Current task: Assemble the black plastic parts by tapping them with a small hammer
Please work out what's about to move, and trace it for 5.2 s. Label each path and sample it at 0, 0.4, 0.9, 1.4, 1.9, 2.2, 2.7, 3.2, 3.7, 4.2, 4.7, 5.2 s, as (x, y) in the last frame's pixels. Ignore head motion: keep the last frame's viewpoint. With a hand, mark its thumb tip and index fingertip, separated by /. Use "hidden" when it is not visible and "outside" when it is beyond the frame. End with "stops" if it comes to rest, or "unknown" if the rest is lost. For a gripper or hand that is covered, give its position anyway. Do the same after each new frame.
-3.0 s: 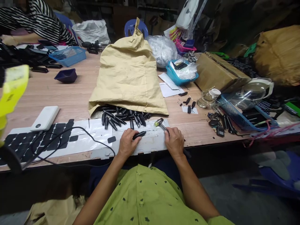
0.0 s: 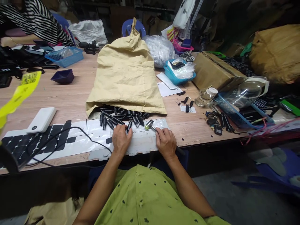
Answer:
small hammer with yellow-green face: (153, 129) (159, 126) (147, 133) (144, 135) (160, 126) (160, 126) (159, 126) (158, 126) (159, 126) (160, 128) (149, 136) (151, 132)
black plastic part: (129, 126) (137, 131) (137, 132) (135, 132) (139, 130) (142, 136) hidden hidden hidden hidden hidden hidden
black plastic part: hidden hidden hidden hidden hidden hidden hidden (134, 121) (132, 122) (137, 133) stops
left hand: (129, 129)/(127, 128) (133, 135)/(135, 131) (135, 134)/(137, 131) (136, 134)/(138, 131) (133, 130)/(136, 134) (136, 135)/(137, 139) (142, 153)/(142, 146) (136, 123)/(134, 125) (131, 124)/(131, 123) (136, 134)/(137, 131) stops
right hand: (158, 133)/(155, 129) (162, 131)/(158, 126) (152, 138)/(146, 133) (148, 139)/(143, 134) (164, 131)/(161, 127) (164, 131)/(161, 126) (163, 131)/(161, 126) (163, 131)/(160, 126) (163, 130)/(161, 126) (163, 132)/(159, 129) (153, 139)/(148, 136) (154, 136)/(150, 132)

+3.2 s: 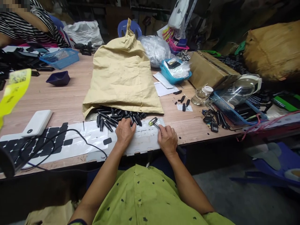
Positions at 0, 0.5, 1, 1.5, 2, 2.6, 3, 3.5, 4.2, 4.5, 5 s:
small hammer with yellow-green face: (156, 126) (156, 125) (158, 127) (147, 135) (149, 132) (157, 126) stops
black plastic part: (132, 121) (129, 122) (135, 133) (135, 134) (136, 133) (138, 135) hidden hidden hidden hidden hidden
black plastic part: hidden hidden hidden hidden hidden hidden hidden (138, 122) (132, 132) stops
left hand: (133, 123)/(132, 125) (129, 125)/(129, 123) (134, 134)/(135, 131) (135, 135)/(137, 132) (135, 134)/(137, 132) (135, 135)/(136, 140) (137, 167)/(140, 161) (136, 123)/(141, 121) (131, 134)/(133, 131) (132, 132)/(134, 131) (132, 135)/(134, 131)
right hand: (161, 130)/(158, 126) (161, 130)/(158, 126) (160, 132)/(156, 128) (151, 139)/(146, 136) (152, 136)/(148, 132) (161, 130)/(159, 127) stops

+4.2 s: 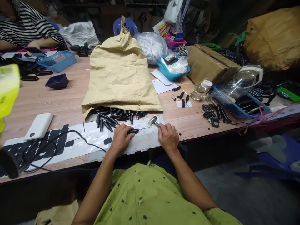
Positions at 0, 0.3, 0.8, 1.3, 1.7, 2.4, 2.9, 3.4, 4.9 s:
small hammer with yellow-green face: (157, 124) (156, 125) (157, 124) (158, 126) (153, 131) (144, 135) (154, 126) stops
left hand: (132, 133)/(133, 130) (132, 131)/(134, 130) (133, 134)/(134, 130) (134, 135)/(135, 131) (134, 135)/(136, 131) (136, 135)/(137, 133) (136, 135)/(137, 132) (131, 131)/(134, 135) (108, 128)/(106, 125)
right hand: (160, 128)/(158, 125) (161, 128)/(159, 124) (161, 128)/(159, 124) (161, 130)/(158, 127) (156, 135)/(152, 132) (147, 138)/(142, 135) (157, 129)/(154, 126) stops

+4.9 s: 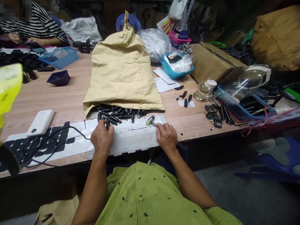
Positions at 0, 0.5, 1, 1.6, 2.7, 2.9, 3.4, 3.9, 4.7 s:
small hammer with yellow-green face: (154, 124) (154, 124) (154, 128) (151, 132) (155, 124) stops
black plastic part: (107, 124) (138, 132) (138, 131) (139, 131) (139, 129) (142, 143) hidden hidden hidden
black plastic part: (103, 122) (103, 122) (103, 122) (103, 122) (103, 122) (103, 122) (103, 122) (102, 121) (137, 131)
left hand: (110, 125)/(107, 122) (138, 134)/(138, 131) (138, 133)/(139, 130) (138, 133)/(140, 131) (136, 129)/(138, 133) (142, 143)/(143, 144) (123, 129)/(124, 125) (104, 122)/(103, 123) (137, 131)/(138, 129)
right hand: (158, 127)/(156, 124) (159, 127)/(156, 124) (158, 132)/(153, 129) (154, 136)/(149, 133) (159, 127)/(157, 124) stops

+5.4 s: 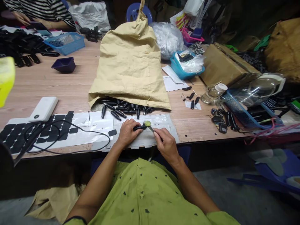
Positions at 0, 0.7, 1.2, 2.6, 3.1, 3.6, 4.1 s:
small hammer with yellow-green face: (152, 129) (157, 124) (156, 124) (156, 123) (156, 124) (156, 123) (149, 128)
black plastic part: (115, 115) (115, 115) (115, 115) (113, 114) (137, 125) stops
left hand: (140, 129)/(141, 127) (139, 126)/(140, 128) (137, 124)/(137, 131) (117, 115)/(113, 117) (135, 127)/(135, 125) (137, 127)/(138, 125) (138, 128)/(139, 125)
right hand: (155, 133)/(150, 130) (161, 127)/(159, 124) (160, 128)/(158, 124) (160, 127)/(158, 124) (160, 127)/(158, 124) (159, 128)/(155, 125) (153, 130)/(149, 129)

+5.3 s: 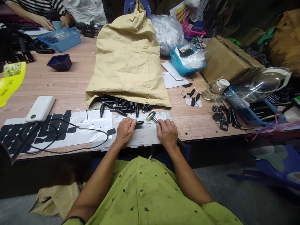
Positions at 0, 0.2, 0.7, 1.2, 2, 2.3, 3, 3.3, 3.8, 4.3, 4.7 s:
small hammer with yellow-green face: (155, 120) (154, 120) (154, 120) (154, 120) (153, 119) (156, 118) (150, 127) (144, 129) (156, 119) stops
black plastic part: (139, 123) (138, 124) (139, 134) hidden hidden hidden hidden hidden hidden hidden hidden
black plastic part: (121, 112) (121, 112) (121, 112) (121, 112) (140, 124) (140, 124) (139, 124) (140, 125) (140, 119) (146, 150) hidden
left hand: (135, 120)/(133, 128) (135, 120)/(132, 128) (145, 144)/(141, 146) (119, 115)/(122, 108) (139, 126)/(140, 121) (137, 126)/(138, 123) (138, 126)/(140, 123) (138, 126)/(139, 125) (136, 120)/(138, 124) (141, 149)/(141, 149) (140, 156)/(141, 153)
right hand: (158, 124)/(157, 121) (158, 124)/(157, 121) (158, 123)/(157, 121) (158, 123)/(157, 121) (157, 123)/(155, 121) (159, 121)/(157, 120) (153, 129)/(149, 129) (148, 132)/(143, 131) (159, 122)/(157, 121) stops

